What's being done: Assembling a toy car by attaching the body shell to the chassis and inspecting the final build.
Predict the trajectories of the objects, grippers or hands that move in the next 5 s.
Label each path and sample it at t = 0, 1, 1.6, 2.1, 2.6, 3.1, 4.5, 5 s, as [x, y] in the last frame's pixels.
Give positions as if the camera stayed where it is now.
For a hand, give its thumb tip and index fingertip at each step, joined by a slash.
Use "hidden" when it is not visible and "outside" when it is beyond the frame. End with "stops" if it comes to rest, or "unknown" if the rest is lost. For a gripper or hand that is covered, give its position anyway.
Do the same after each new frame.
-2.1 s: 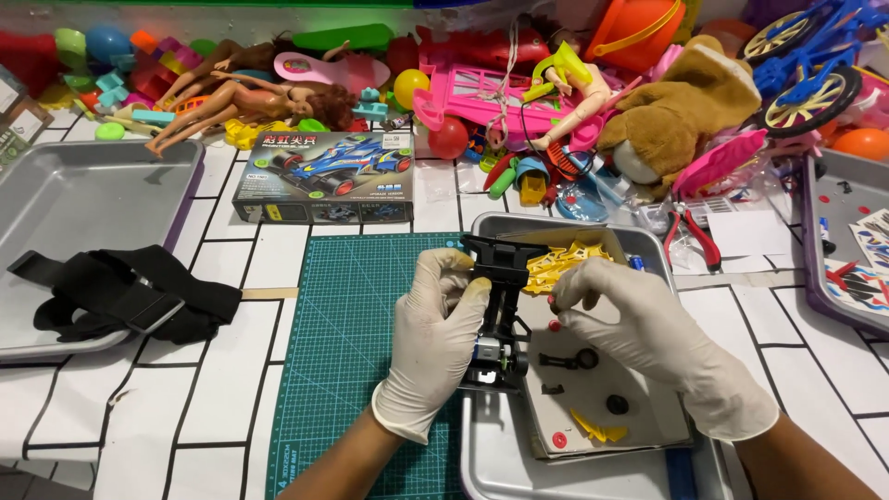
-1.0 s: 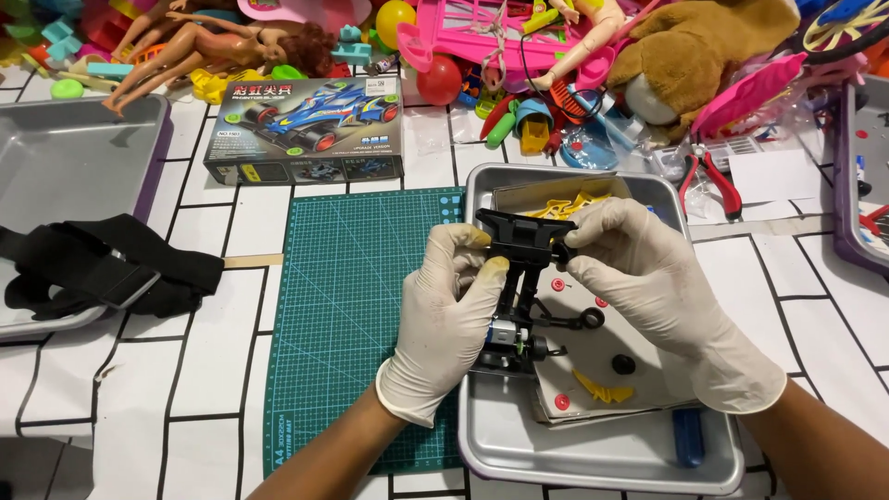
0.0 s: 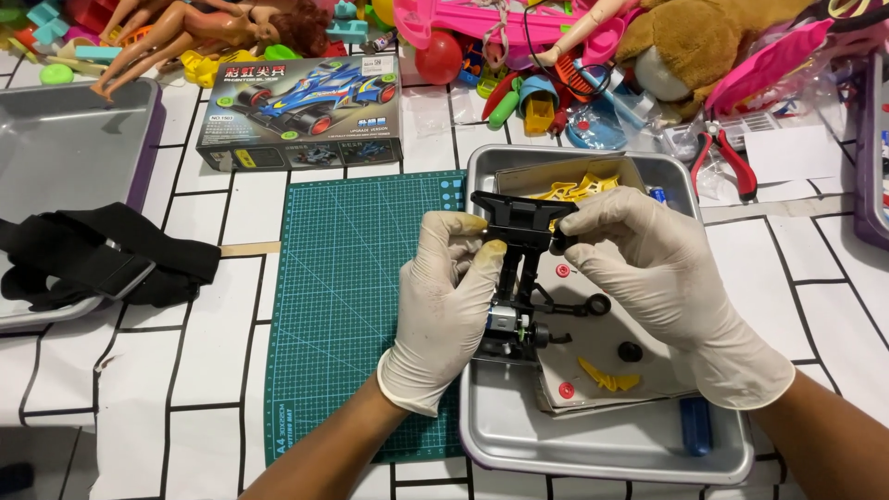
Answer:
black toy car chassis: [515, 278] [514, 277] [519, 279] [477, 246] [453, 241] [514, 206] [515, 191] [514, 194]
small black wheel hub: [560, 240] [562, 238] [562, 239] [510, 190] [467, 168] [465, 146] [463, 235] [454, 232]
left hand: [497, 246]/[482, 228] [499, 245]/[475, 217] [501, 248]/[478, 237] [453, 211]/[425, 183] [418, 206]/[403, 174] [460, 229]/[404, 126] [495, 241]/[490, 202] [497, 242]/[494, 196]
right hand: [569, 251]/[571, 228] [573, 248]/[570, 221] [566, 250]/[569, 226] [603, 298]/[606, 291] [619, 310]/[594, 297] [632, 223]/[606, 223] [547, 269]/[542, 241] [546, 267]/[550, 239]

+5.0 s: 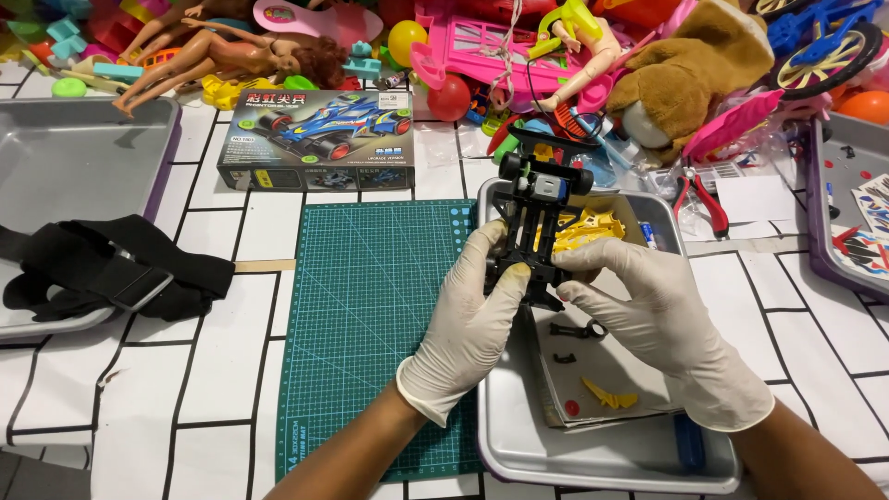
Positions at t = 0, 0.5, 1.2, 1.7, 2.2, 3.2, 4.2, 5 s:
black toy car chassis: [533, 222] [514, 202] [520, 218] [530, 218] [527, 228] [505, 210] [591, 244] [525, 295]
small black wheel hub: [479, 255] [471, 252] [482, 271] [502, 271] [495, 285] hidden hidden hidden
black rubber tire: [596, 329] [596, 329] [565, 273] [584, 261] [572, 277] [561, 246] [628, 194] [491, 239]
black rubber tire: [631, 356] [631, 356] [631, 356] [631, 356] [631, 334] [631, 304] [684, 246] [609, 256]
left hand: [521, 264]/[516, 223] [504, 249]/[496, 219] [515, 264]/[508, 233] [527, 264]/[527, 230] [526, 275]/[529, 247] [539, 264]/[518, 221] [536, 317]/[582, 270] [519, 250]/[522, 230]
right hand: [560, 289]/[565, 264] [601, 306]/[586, 276] [565, 288]/[564, 258] [590, 277]/[588, 244] [578, 289]/[577, 257] [626, 310]/[618, 290] [693, 233]/[667, 215] [606, 255]/[600, 229]

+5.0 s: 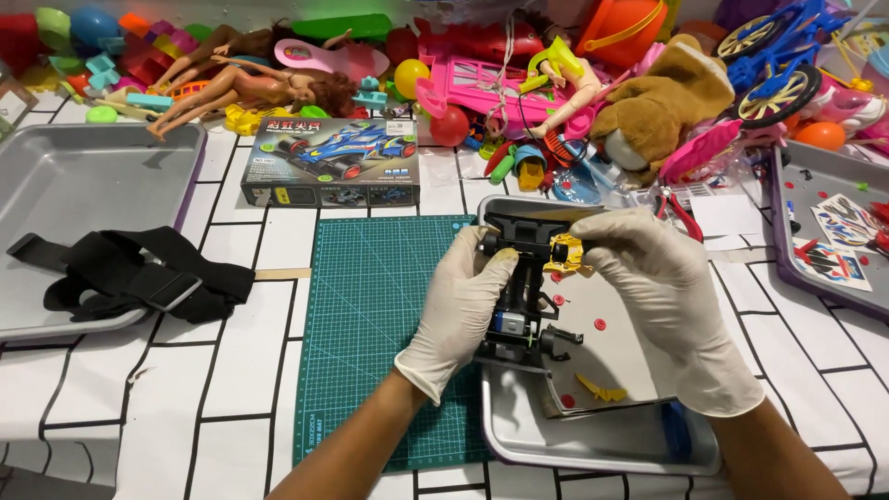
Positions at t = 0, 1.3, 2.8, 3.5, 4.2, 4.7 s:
black toy car chassis: [520, 292] [529, 320] [542, 304] [575, 334] [555, 296] [547, 294]
black rubber tire: [489, 243] [493, 277] [517, 255] [558, 280] [531, 248] [524, 246]
black rubber tire: [588, 246] [564, 276] [589, 272] [630, 323] [609, 268] [591, 261]
left hand: [514, 252]/[516, 235] [534, 266]/[535, 245] [525, 273]/[531, 239] [556, 303]/[535, 233] [539, 291]/[519, 226] [534, 287]/[507, 222]
right hand: [588, 254]/[582, 232] [558, 296]/[570, 269] [593, 270]/[589, 204] [636, 341]/[570, 228] [624, 251]/[590, 205] [581, 282]/[596, 195]

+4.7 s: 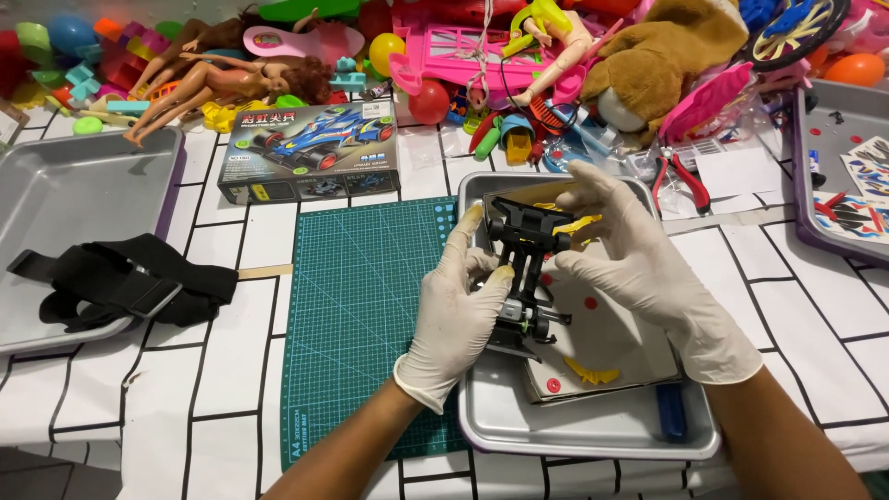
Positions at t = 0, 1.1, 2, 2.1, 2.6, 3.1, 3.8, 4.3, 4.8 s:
black toy car chassis: [522, 278] [531, 299] [529, 295] [530, 296] [530, 296] [533, 299] [527, 297] stops
black rubber tire: [496, 229] hidden [493, 253] [494, 254] [493, 255] [493, 264] stops
left hand: [508, 272]/[477, 205] [529, 280]/[516, 240] [502, 267]/[510, 253] [501, 267]/[508, 254] [509, 264]/[513, 251] [516, 260]/[514, 252] [525, 266]/[511, 251] [516, 271]/[513, 231] [514, 269]/[513, 230]
right hand: [558, 263]/[571, 168] [547, 260]/[534, 241] [548, 258]/[541, 213] [548, 256]/[540, 209] [549, 259]/[537, 216] [555, 259]/[538, 214] [551, 249]/[535, 205] [558, 243]/[554, 182] [576, 236]/[555, 180]

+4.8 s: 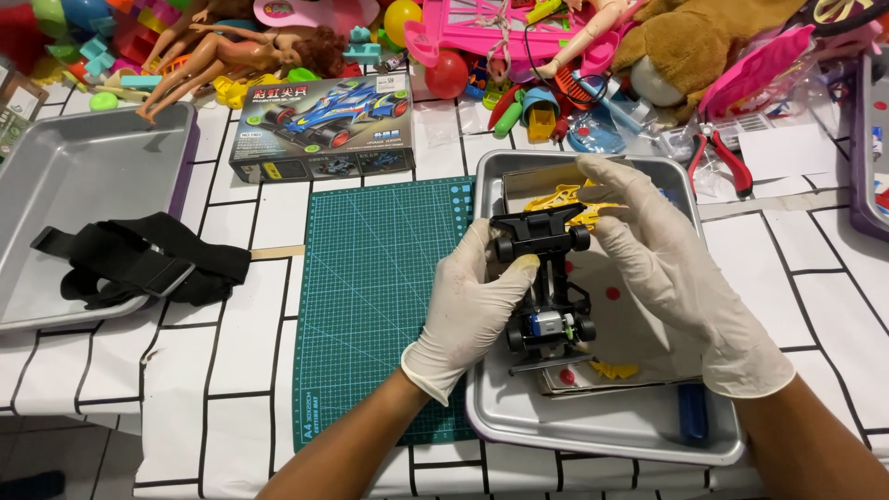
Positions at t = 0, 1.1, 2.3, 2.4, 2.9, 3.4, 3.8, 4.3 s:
black toy car chassis: [545, 286] [530, 265] [491, 214] [495, 214] [496, 214] [525, 235] [557, 270] [557, 275]
black rubber tire: [504, 249] [482, 240] [453, 174] [459, 173] [461, 172] [496, 187] [548, 218] [549, 222]
black rubber tire: [579, 239] [553, 206] [521, 166] [527, 166] [527, 169] [559, 198] hidden hidden
black plastic retaining clip: hidden hidden [563, 307] [565, 306] [568, 290] [579, 226] [578, 246] [550, 256]
left hand: [533, 257]/[533, 214] [515, 243]/[497, 216] [491, 240]/[487, 192] [494, 241]/[483, 193] [495, 238]/[483, 193] [515, 251]/[507, 213] [545, 285]/[552, 246] [547, 286]/[551, 246]
right hand: [603, 222]/[581, 160] [565, 279]/[554, 201] [572, 308]/[555, 290] [577, 311]/[565, 291] [575, 304]/[564, 279] [587, 240]/[600, 221] [579, 233]/[588, 235] [565, 263]/[566, 262]

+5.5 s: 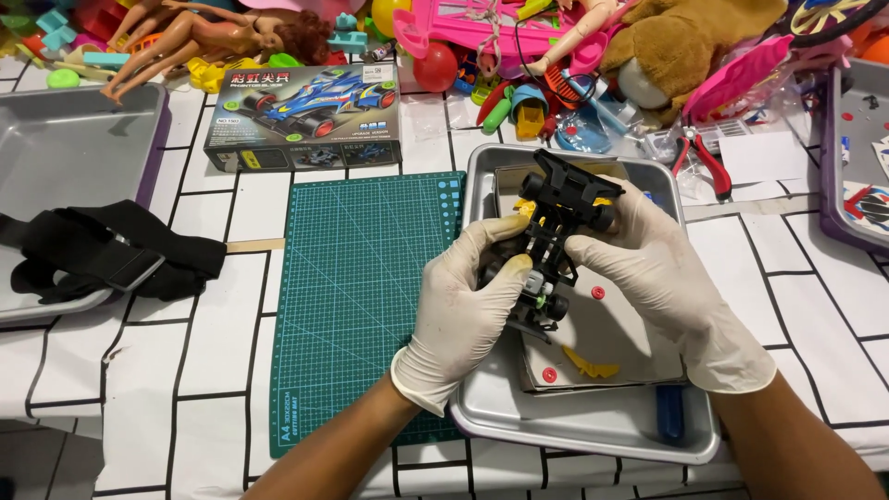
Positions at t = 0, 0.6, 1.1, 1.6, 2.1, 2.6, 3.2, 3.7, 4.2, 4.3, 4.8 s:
black toy car chassis: [550, 244] [505, 243] [468, 222] [472, 226] [469, 226] [474, 212] [492, 223] [473, 231] [475, 228] stops
yellow car body shell: [563, 208] [563, 208] [552, 205] [564, 211] [563, 224] [494, 209] [498, 215] [476, 218] [477, 214] stops
black rubber tire: [531, 186] [465, 198] [421, 186] [420, 195] [419, 199] [435, 211] [455, 225] [421, 202] [426, 193] [427, 190] [431, 186]
black rubber tire: [601, 218] [541, 191] [492, 167] [490, 167] [478, 160] [465, 147] [494, 164] [481, 165] [489, 165] stops
black plastic retaining clip: [550, 251] [508, 233] hidden hidden hidden hidden hidden hidden hidden hidden hidden
left hand: [524, 260]/[526, 218] [490, 225]/[496, 207] [482, 215]/[465, 191] [481, 216]/[461, 197] [465, 219]/[465, 191] [440, 209]/[466, 168] [502, 232]/[491, 186] [473, 206]/[483, 196] [494, 223]/[490, 208] stops
right hand: [567, 243]/[565, 188] [595, 211]/[593, 167] [578, 224]/[578, 206] [577, 224]/[569, 179] [579, 250]/[568, 194] [512, 246]/[499, 166] [504, 265]/[509, 181] [525, 257]/[508, 198] [519, 258]/[510, 198] stops

